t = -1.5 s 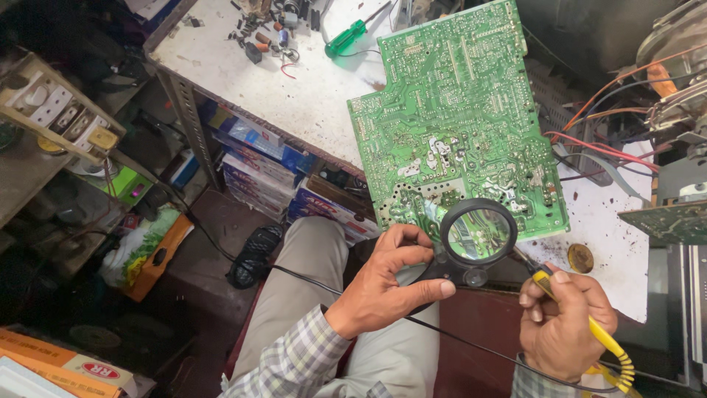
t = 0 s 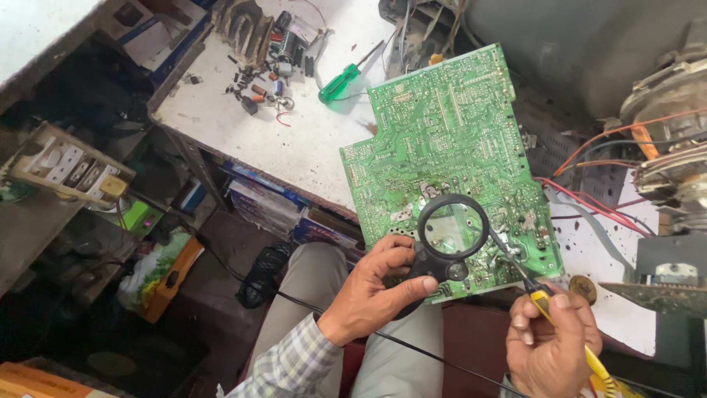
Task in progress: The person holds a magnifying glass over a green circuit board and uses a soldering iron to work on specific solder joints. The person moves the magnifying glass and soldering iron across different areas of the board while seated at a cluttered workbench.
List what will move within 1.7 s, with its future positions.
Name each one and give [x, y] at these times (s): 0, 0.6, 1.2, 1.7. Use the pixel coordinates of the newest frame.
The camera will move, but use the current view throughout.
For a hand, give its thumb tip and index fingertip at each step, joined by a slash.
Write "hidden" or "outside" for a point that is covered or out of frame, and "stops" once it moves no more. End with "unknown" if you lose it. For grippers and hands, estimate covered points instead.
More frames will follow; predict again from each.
black magnifying glass: [442, 245] [453, 246] [453, 245] [299, 201]
left hand: [430, 285]/[423, 274] [441, 286]/[433, 272] [439, 283]/[433, 269] [308, 226]/[318, 219]
right hand: [563, 302]/[549, 298] [570, 303]/[563, 314] stops

